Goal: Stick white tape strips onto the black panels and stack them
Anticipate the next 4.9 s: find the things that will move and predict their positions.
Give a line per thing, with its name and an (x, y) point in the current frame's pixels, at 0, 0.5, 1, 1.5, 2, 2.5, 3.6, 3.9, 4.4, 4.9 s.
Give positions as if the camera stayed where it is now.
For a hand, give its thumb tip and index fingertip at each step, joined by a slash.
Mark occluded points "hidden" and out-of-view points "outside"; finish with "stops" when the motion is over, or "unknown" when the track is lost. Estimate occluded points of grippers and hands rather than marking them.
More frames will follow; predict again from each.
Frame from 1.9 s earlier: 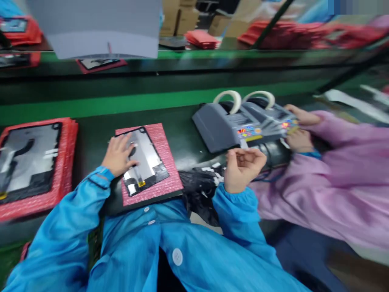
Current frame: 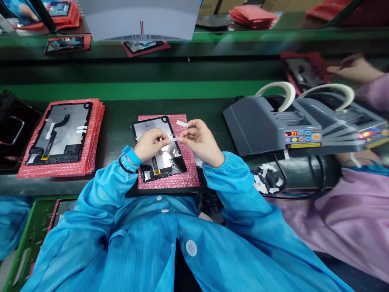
black panel on pink bubble sleeve: (159, 149) (159, 149) (159, 149) (159, 149) (159, 149) (159, 149) (159, 150) (161, 148) (151, 147) (123, 152)
white tape strip: (152, 133) (152, 133) (152, 133) (152, 133) (152, 133) (152, 133) (152, 133) (154, 132) (147, 125) (119, 128)
white tape strip: (173, 140) (175, 143) (175, 144) (175, 144) (175, 144) (175, 144) (175, 144) (177, 145) (171, 146) (141, 144)
white tape strip: (182, 123) (182, 129) (180, 130) (181, 134) (175, 138) (173, 139) (174, 140) (177, 140) (172, 139) (143, 138)
left hand: (171, 141)/(166, 144) (172, 142)/(170, 146) (172, 143)/(171, 147) (169, 135)/(167, 137) (170, 137)/(168, 140) (169, 139)/(168, 143) (136, 140)/(128, 143) (139, 140)/(137, 144) (133, 139)/(133, 139) (60, 145)/(67, 142)
right hand: (176, 140)/(188, 128) (178, 142)/(185, 132) (180, 144)/(183, 132) (182, 142)/(185, 135) (178, 137)/(181, 138) (176, 139)/(175, 141) (187, 137)/(188, 135) (183, 130)/(182, 132) (162, 127)/(169, 118) (129, 126)/(136, 122)

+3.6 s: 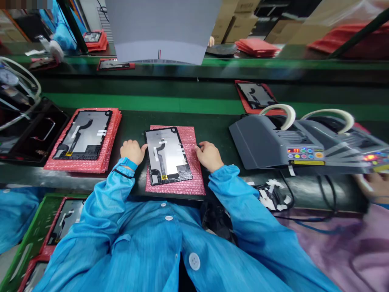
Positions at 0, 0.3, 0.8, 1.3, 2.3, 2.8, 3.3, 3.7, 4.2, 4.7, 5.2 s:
black panel on pink bubble sleeve: (168, 156) (170, 155) (164, 151) (139, 154) (149, 151) (149, 151) (149, 151) hidden hidden hidden hidden
black panel on pink bubble sleeve: (84, 135) (84, 135) (84, 135) (84, 135) (88, 133) (111, 122) (145, 106) (154, 147) (157, 147) stops
white tape strip: (163, 141) (164, 140) (160, 133) (135, 133) (151, 138) hidden hidden hidden hidden hidden hidden
white tape strip: (184, 153) (185, 153) (181, 152) (154, 148) (168, 151) (168, 151) hidden hidden hidden hidden hidden
white tape strip: (182, 149) (185, 149) (182, 147) (156, 144) (168, 147) (168, 147) hidden hidden hidden hidden hidden
white tape strip: hidden hidden hidden hidden hidden hidden hidden hidden hidden (296, 168) (235, 150)
left hand: (148, 146)/(140, 148) (150, 146)/(148, 149) (147, 144)/(146, 144) (85, 143)/(90, 141) (60, 136)/(65, 140) unknown
right hand: (195, 147)/(196, 145) (191, 140)/(191, 142) (175, 135)/(180, 128) (145, 132)/(151, 129) (108, 130)/(106, 132) unknown

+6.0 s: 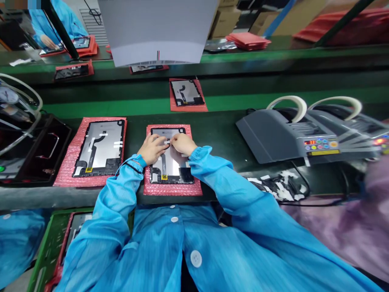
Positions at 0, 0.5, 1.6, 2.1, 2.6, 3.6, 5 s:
black panel on pink bubble sleeve: (171, 156) (171, 156) (96, 133) (93, 143) stops
black panel on pink bubble sleeve: (186, 92) (186, 92) (186, 92) (184, 74) (182, 83) (184, 155) (178, 152)
white tape strip: (168, 141) (168, 142) (94, 115) (95, 122) (96, 129) stops
white tape strip: hidden hidden hidden hidden hidden (320, 161) (173, 140)
left hand: (165, 151)/(169, 147) (162, 150)/(166, 146) (64, 128)/(66, 125) unknown
right hand: (171, 141)/(169, 145) (177, 141)/(183, 136) (116, 118)/(111, 121) (174, 85)/(178, 87) (170, 89)/(172, 92) (283, 161)/(278, 169) (176, 138)/(175, 140)

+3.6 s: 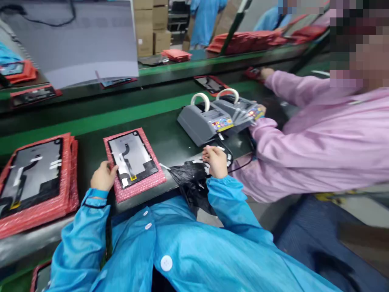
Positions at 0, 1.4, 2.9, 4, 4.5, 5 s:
white tape strip: (221, 136) (127, 147) stops
white tape strip: hidden hidden (225, 136) (151, 151) (149, 152) (148, 153)
white tape strip: hidden hidden (236, 132) (152, 137) (150, 137) (149, 139)
left hand: (117, 165)/(113, 163) (126, 156)/(129, 147) (156, 155)/(157, 152) (147, 151)/(145, 155) stops
right hand: (203, 142)/(204, 149) (130, 145)/(130, 147) (229, 131)/(235, 137) (150, 149)/(157, 140) (150, 150)/(153, 140) (150, 151)/(151, 141)

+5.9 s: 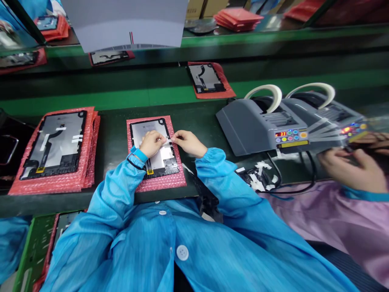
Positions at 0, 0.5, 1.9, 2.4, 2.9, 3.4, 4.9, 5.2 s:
black panel on pink bubble sleeve: (206, 79) (206, 79) (172, 72) (149, 149) stops
white tape strip: hidden hidden hidden hidden (287, 156) hidden (149, 134) (149, 134)
left hand: (164, 140)/(163, 144) (164, 142)/(163, 145) (121, 124)/(121, 125) (134, 140)/(133, 144) (132, 147)/(128, 148) (143, 143)/(148, 141) (144, 144)/(149, 135) (144, 141)/(149, 135)
right hand: (171, 139)/(172, 141) (170, 141)/(170, 143) (182, 77)/(184, 76) (165, 155)/(166, 149) (207, 157)/(209, 159) unknown

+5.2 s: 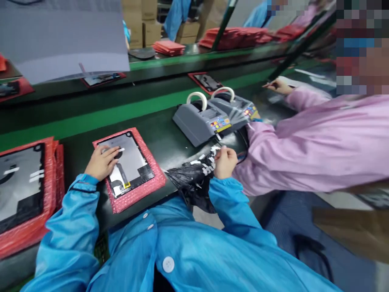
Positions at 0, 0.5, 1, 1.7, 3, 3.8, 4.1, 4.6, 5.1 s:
white tape strip: (218, 137) (232, 134) (236, 130) (156, 137) (145, 141) (140, 150) (140, 150) stops
white tape strip: hidden hidden (221, 135) (147, 155) (142, 156) stops
left hand: (117, 157)/(121, 150) (123, 150)/(124, 147) (140, 154)/(141, 151) (144, 154)/(142, 159) (138, 156)/(136, 157) (135, 150)/(135, 154) (135, 150)/(135, 155) (136, 152)/(135, 155) (129, 157)/(128, 154)
right hand: (224, 141)/(219, 151) (234, 135)/(230, 140) (222, 133)/(236, 136) (150, 154)/(158, 143) (143, 155)/(147, 144) (143, 148)/(145, 150) (141, 149)/(144, 151) (142, 150)/(144, 153) (148, 157)/(142, 154)

